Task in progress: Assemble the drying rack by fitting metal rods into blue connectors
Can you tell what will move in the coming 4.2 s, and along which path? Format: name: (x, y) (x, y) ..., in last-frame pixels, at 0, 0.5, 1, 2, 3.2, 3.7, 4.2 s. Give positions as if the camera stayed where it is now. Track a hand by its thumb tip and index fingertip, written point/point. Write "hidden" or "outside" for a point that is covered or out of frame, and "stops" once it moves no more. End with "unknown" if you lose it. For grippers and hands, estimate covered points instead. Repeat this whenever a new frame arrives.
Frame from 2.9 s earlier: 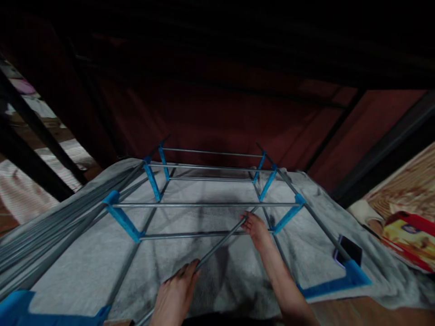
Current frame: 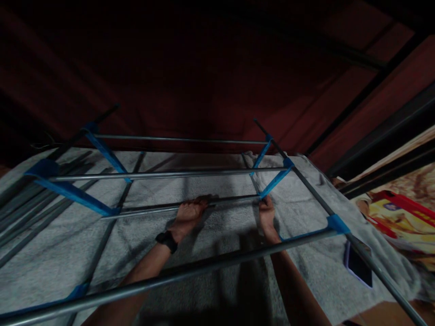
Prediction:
gray metal rod: (187, 206) (198, 207) (197, 211) (201, 210) (203, 206) stops
drying rack frame with blue connectors: (194, 199) (177, 229) (177, 229) (176, 222) (180, 219) stops
left hand: (204, 207)/(209, 202) (204, 210)/(208, 204) (190, 211)/(198, 209) (114, 211)/(114, 210) (111, 210)/(110, 211) (109, 211)/(108, 212) (115, 224)/(114, 218)

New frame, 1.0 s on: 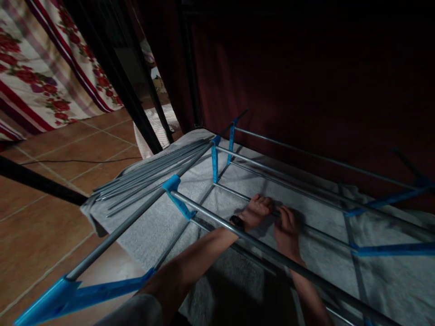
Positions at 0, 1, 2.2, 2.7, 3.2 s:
drying rack frame with blue connectors: (257, 217) (258, 208) stops
left hand: (266, 208)/(272, 211) (220, 176)/(219, 176) (220, 175)/(217, 175) (218, 175)/(216, 175) (217, 185)/(217, 181)
right hand: (280, 224)/(274, 209) (225, 190)/(218, 186) (218, 183)/(215, 185) stops

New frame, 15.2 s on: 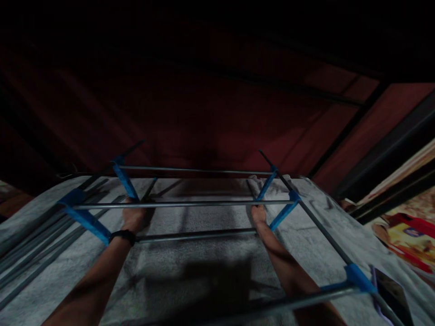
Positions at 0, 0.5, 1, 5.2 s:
drying rack frame with blue connectors: (200, 231) (199, 252) stops
left hand: (145, 200)/(141, 202) (157, 232)/(153, 222) unknown

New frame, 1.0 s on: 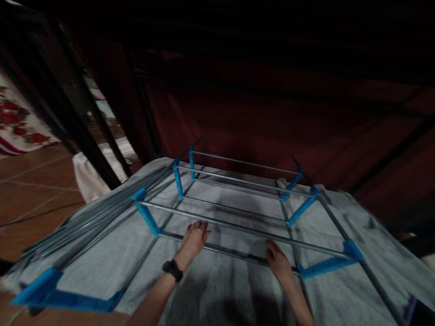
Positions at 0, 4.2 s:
right hand: (269, 252)/(263, 244) (262, 222)/(261, 218)

